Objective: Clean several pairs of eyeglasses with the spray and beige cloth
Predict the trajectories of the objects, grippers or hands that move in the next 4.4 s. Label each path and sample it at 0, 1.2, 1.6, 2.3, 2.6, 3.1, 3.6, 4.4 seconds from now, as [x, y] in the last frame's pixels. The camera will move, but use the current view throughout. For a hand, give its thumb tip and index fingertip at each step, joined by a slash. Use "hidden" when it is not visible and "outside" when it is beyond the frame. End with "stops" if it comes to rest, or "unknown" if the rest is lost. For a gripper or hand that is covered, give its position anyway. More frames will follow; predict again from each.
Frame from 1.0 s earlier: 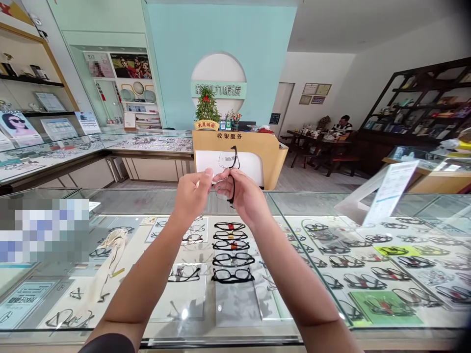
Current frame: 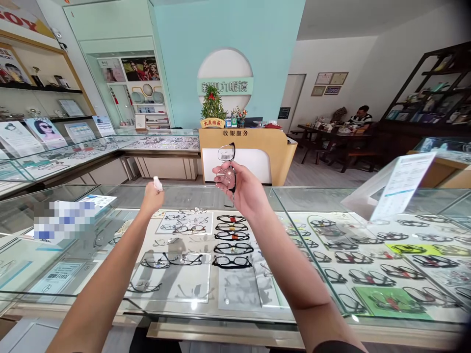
small white spray bottle: [158, 187] [154, 203] stops
black half-rim eyeglasses: [229, 170] [230, 171] [230, 170] [241, 164] [244, 161] [240, 163] [240, 163] [234, 166]
beige cleaning cloth: [124, 238] [124, 238] [131, 237] [187, 198] [214, 179] [214, 183] [217, 181] [208, 180]
left hand: [162, 191]/[161, 185] [142, 230]/[135, 227] [137, 231]/[132, 232] unknown
right hand: [228, 160]/[225, 168] [231, 160]/[228, 169] [231, 160]/[229, 170] [240, 156]/[238, 165] [243, 153]/[240, 163] [239, 158]/[233, 165] [240, 157]/[234, 165] [233, 162]/[227, 169]

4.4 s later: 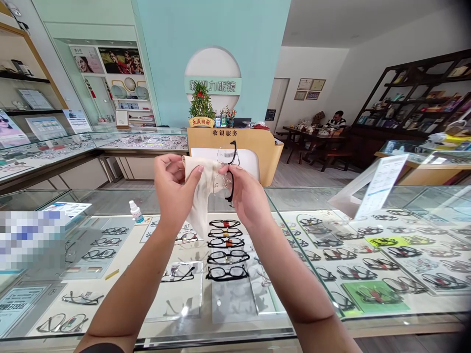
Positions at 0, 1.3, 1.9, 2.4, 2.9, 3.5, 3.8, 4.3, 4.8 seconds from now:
black half-rim eyeglasses: [230, 170] [230, 169] [232, 165] [223, 162] [224, 159] [219, 163] stops
beige cleaning cloth: [202, 187] [212, 197] [218, 192] [220, 192] [220, 189] [215, 186] [210, 184] [222, 193] [217, 188]
left hand: [206, 165]/[184, 160] [214, 176]/[202, 181] [222, 177]/[214, 179] [237, 190]/[227, 190] [237, 187]/[229, 187] [231, 178]/[224, 181] [218, 170]/[218, 182] [234, 194]/[227, 192] [230, 177]/[223, 189]
right hand: [229, 165]/[222, 173] [226, 166]/[220, 174] [227, 165]/[216, 166] [226, 164]/[214, 167] [227, 164]/[220, 165] [221, 168]/[224, 175] [219, 169]/[222, 177] [225, 167]/[229, 174] [221, 169]/[226, 177]

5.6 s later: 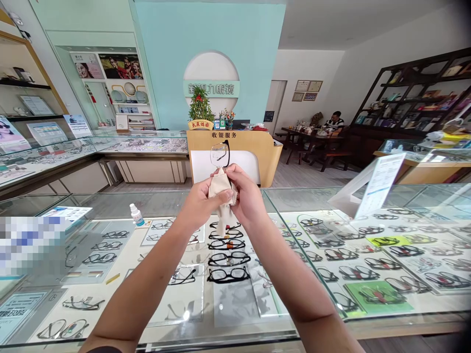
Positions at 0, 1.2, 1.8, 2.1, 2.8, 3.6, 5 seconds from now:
black half-rim eyeglasses: [222, 166] [210, 184] [214, 183] [213, 185] [215, 185] [213, 185] [211, 185]
beige cleaning cloth: [222, 193] [198, 186] [202, 185] [199, 179] [205, 189] [202, 187] [198, 187]
left hand: [238, 191]/[229, 192] [194, 158]/[200, 176] [213, 178]/[207, 175] [214, 174]/[207, 177] [218, 186]/[209, 173] [214, 182]/[207, 170] [212, 173]/[204, 175]
right hand: [224, 171]/[230, 177] [211, 185]/[212, 190] [214, 184]/[215, 191] [209, 187]/[211, 193] [214, 185]/[217, 194] [210, 184]/[213, 193] [206, 184]/[209, 196]

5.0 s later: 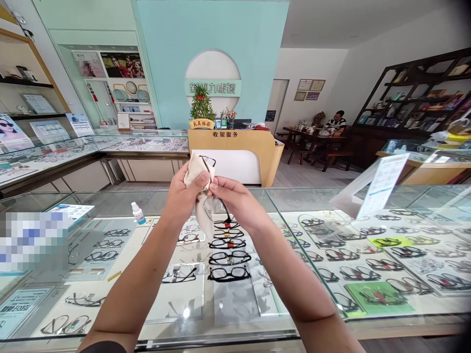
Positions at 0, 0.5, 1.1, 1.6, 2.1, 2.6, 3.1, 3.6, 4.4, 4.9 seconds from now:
black half-rim eyeglasses: [212, 184] [226, 175] [233, 179] [229, 187] [225, 180] [204, 161] [214, 157] [213, 160] [216, 157] [217, 156]
beige cleaning cloth: [199, 186] [189, 178] [186, 180] [194, 179] [181, 176] [163, 175] [169, 175] [172, 175] [175, 177] [181, 178]
left hand: [213, 172]/[205, 174] [187, 154]/[186, 158] [216, 183]/[202, 154] [226, 200]/[210, 160] [219, 189]/[194, 157] [197, 169]/[164, 148] [200, 167]/[175, 145] [202, 169]/[179, 148] stops
right hand: [207, 183]/[210, 195] [224, 170]/[226, 185] [233, 171]/[237, 186] [229, 181]/[238, 197] [243, 170]/[238, 173] [231, 175]/[242, 151] [237, 171]/[246, 151] [233, 170]/[236, 159] [236, 169]/[244, 146] [239, 168]/[246, 140]

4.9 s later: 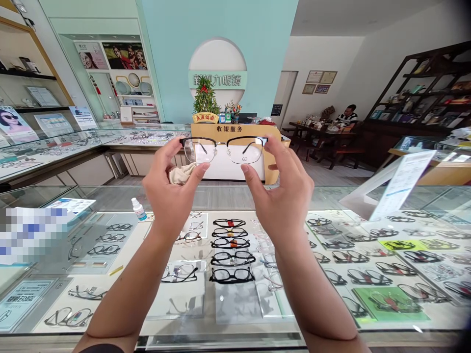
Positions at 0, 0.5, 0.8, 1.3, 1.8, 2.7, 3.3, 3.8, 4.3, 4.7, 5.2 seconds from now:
black half-rim eyeglasses: [222, 150] [222, 150] [213, 152] [212, 155] [221, 161] [221, 161] [224, 162] [226, 161] [226, 162] [225, 163] [226, 175]
beige cleaning cloth: [182, 175] [183, 179] [181, 175] [181, 177] [186, 182] [188, 180] [191, 180] [193, 179] [196, 184] [194, 185] [189, 185]
left hand: [207, 163]/[181, 139] [212, 166]/[177, 139] [206, 161]/[173, 136] [208, 162]/[168, 139] [219, 174]/[174, 154] [220, 174]/[176, 149] [224, 175]/[180, 150] [224, 173]/[183, 147] [225, 177]/[183, 150] [222, 177]/[181, 152] [223, 186]/[201, 142]
right hand: [247, 164]/[257, 132] [240, 165]/[256, 135] [232, 168]/[251, 137] [246, 165]/[249, 142] [265, 150]/[253, 149] [272, 153]/[264, 152] [276, 154]/[267, 152] [276, 153]/[264, 150] [274, 152]/[265, 151] [267, 155]/[258, 154] [230, 174]/[226, 182]

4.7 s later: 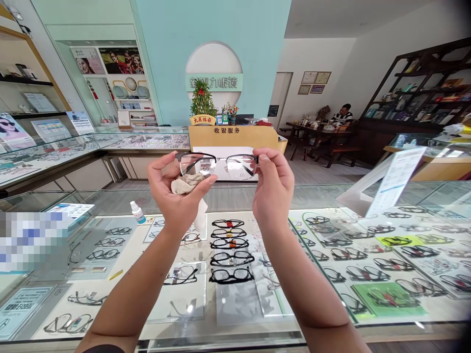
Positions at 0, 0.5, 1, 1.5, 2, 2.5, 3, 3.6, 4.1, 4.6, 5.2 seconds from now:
black half-rim eyeglasses: [220, 165] [221, 176] [229, 165] [212, 165] [193, 188] [167, 234] [180, 241] [182, 239] [182, 238] [184, 233] [184, 228]
beige cleaning cloth: [190, 186] [185, 187] [180, 186] [193, 203] [153, 230] [109, 267] [136, 272] [138, 271] [137, 272] [146, 258] [146, 252]
left hand: [217, 179]/[177, 155] [218, 187]/[196, 145] [209, 172]/[186, 151] [216, 176]/[214, 175] [193, 197]/[188, 203] [164, 234]/[161, 236] [172, 251]/[173, 253] [174, 253]/[175, 254] [172, 252]/[174, 253] [178, 240]/[179, 239] [176, 233]/[178, 233]
right hand: [260, 156]/[252, 155] [224, 175]/[222, 183] [231, 166]/[227, 170] [218, 177]/[208, 175] [214, 198]/[221, 213] [238, 204]/[254, 221] [237, 209]/[252, 223] stops

